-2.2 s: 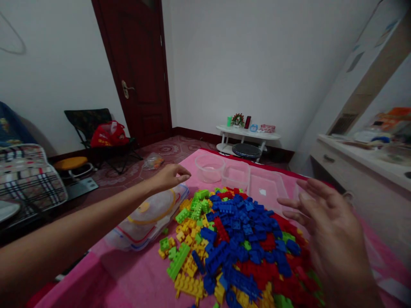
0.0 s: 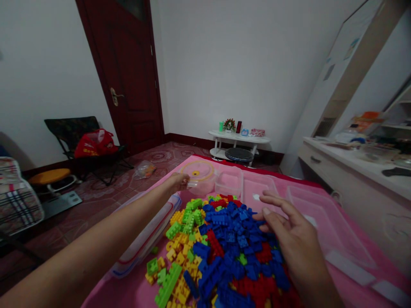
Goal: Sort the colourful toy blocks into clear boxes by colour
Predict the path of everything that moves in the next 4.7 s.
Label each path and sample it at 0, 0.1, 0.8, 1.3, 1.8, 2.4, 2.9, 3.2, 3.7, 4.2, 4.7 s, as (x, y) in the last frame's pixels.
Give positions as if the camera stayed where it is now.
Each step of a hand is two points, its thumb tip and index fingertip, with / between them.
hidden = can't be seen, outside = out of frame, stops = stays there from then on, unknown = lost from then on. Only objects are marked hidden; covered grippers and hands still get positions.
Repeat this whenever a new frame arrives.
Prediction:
round lid with yellow rim: (198, 172) (198, 173) (157, 165) (138, 227) (132, 223) (126, 221) stops
pile of colourful toy blocks: (222, 251) (222, 251) (222, 251) (222, 251) (222, 251) (222, 251) (222, 251) (222, 251) (222, 251) outside (227, 273)
left hand: (192, 178)/(189, 177) (190, 180)/(187, 179) (144, 179)/(144, 166) (115, 260)/(133, 233) (128, 257)/(143, 231) (224, 190)/(232, 179) (222, 196)/(226, 197) (223, 196)/(235, 191) (162, 261)/(179, 255) (196, 300)/(212, 261) (248, 241)/(244, 220)
right hand: (264, 207)/(261, 199) (263, 207)/(261, 199) (261, 208)/(258, 201) (256, 212)/(253, 204) (271, 207)/(268, 199) (296, 202)/(291, 195) (309, 201)/(302, 194) (251, 227)/(243, 219) outside outside (282, 241)/(271, 230)

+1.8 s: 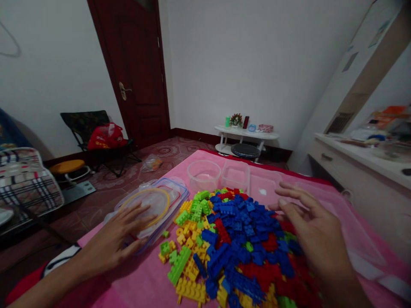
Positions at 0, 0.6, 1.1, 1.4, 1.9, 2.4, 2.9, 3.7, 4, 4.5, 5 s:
pile of colourful toy blocks: (234, 246) (234, 246) (234, 246) (234, 246) (234, 246) (243, 284) (234, 253) (232, 245) stops
large clear rectangular box: (340, 218) (340, 218) (340, 218) (340, 218) (340, 218) (340, 218) (340, 218) (322, 205) (322, 205) (315, 205) (315, 205)
left hand: (143, 239)/(155, 216) (231, 183)/(239, 173) (228, 189)/(233, 190) (230, 188)/(242, 184) (175, 242)/(191, 238) (208, 275)/(222, 244) (255, 230)/(251, 211) (248, 222)/(247, 212) stops
right hand: (280, 198)/(277, 192) (307, 194)/(301, 188) (320, 193)/(313, 187) (261, 215)/(252, 207) outside outside (289, 231)/(278, 221) (298, 207)/(303, 203) (298, 214)/(302, 218) (325, 249)/(329, 243) outside

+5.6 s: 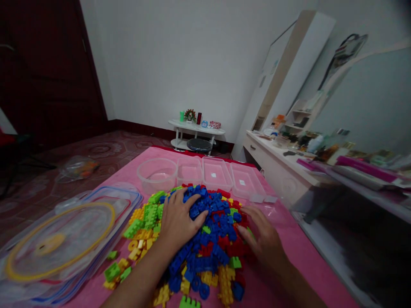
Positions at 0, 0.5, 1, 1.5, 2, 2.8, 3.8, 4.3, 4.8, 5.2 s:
pile of colourful toy blocks: (191, 237) (190, 243) (198, 241) (196, 237) (192, 247) (192, 234) (194, 239) (192, 237) (188, 234) (186, 238)
left hand: (205, 210)/(201, 196) (202, 211)/(200, 196) (147, 295)/(154, 232) (183, 275)/(193, 219) (196, 231)/(201, 197) (194, 268)/(197, 249) (175, 210)/(173, 196) (173, 224)/(166, 203) (172, 235)/(173, 198) (188, 224)/(194, 199)
right hand: (242, 224)/(241, 208) (213, 215)/(218, 194) (252, 272)/(250, 234) (226, 238)/(225, 211) (219, 216)/(214, 201) (222, 254)/(223, 214) (230, 217)/(225, 207) (228, 204)/(226, 201) unknown

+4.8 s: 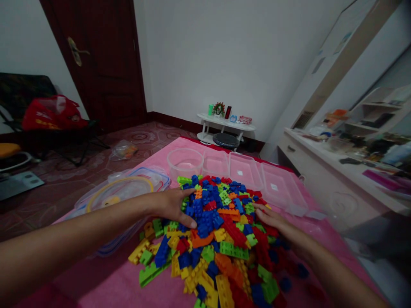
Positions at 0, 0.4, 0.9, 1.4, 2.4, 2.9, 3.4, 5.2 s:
pile of colourful toy blocks: (212, 231) (211, 235) (213, 252) (218, 247) (202, 244) (221, 231) (218, 246) (216, 243)
left hand: (195, 227)/(197, 189) (213, 220)/(220, 195) (194, 235)/(210, 196) outside/(190, 243) (182, 202)/(190, 178) (155, 205)/(166, 196) (209, 221)/(209, 187) (221, 202)/(219, 186)

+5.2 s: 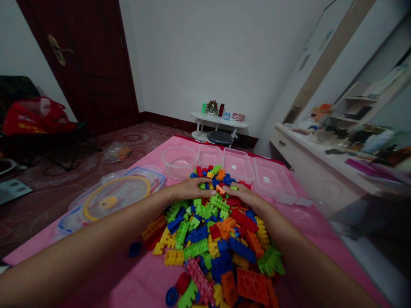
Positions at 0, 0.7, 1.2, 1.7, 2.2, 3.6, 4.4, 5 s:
pile of colourful toy blocks: (212, 233) (215, 233) (213, 222) (206, 215) (221, 226) (220, 222) stops
left hand: (216, 195)/(213, 180) outside/(216, 253) (211, 211)/(216, 185) (175, 287)/(184, 235) (228, 190)/(217, 184) (220, 206)/(217, 200) (218, 188)/(227, 182) (216, 188)/(221, 188)
right hand: (222, 186)/(218, 186) (253, 304)/(263, 251) (227, 214)/(232, 186) (215, 271)/(205, 250) (247, 205)/(238, 200) (250, 201)/(248, 198) (233, 187)/(230, 184) (229, 196)/(228, 184)

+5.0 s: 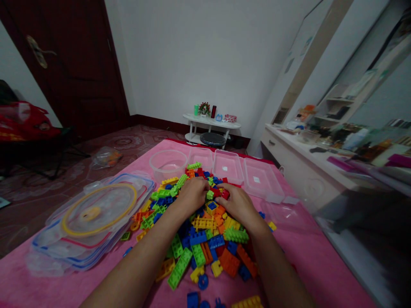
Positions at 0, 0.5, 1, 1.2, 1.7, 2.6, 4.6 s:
handful of red toy blocks: (220, 193) (222, 189) (221, 190) (222, 188) (219, 188) hidden (204, 163)
small green toy block: (210, 195) (218, 182) (208, 181) hidden hidden hidden hidden
left hand: (204, 191)/(209, 191) (214, 182)/(213, 190) (202, 180)/(213, 177) (202, 179)/(212, 177) (224, 199)/(228, 180) (231, 194)/(230, 188) (207, 199)/(209, 194)
right hand: (218, 199)/(216, 187) (216, 191)/(218, 192) (217, 191)/(221, 193) (217, 191)/(219, 190) (218, 186)/(217, 186) (215, 189)/(223, 170) (233, 184)/(233, 175)

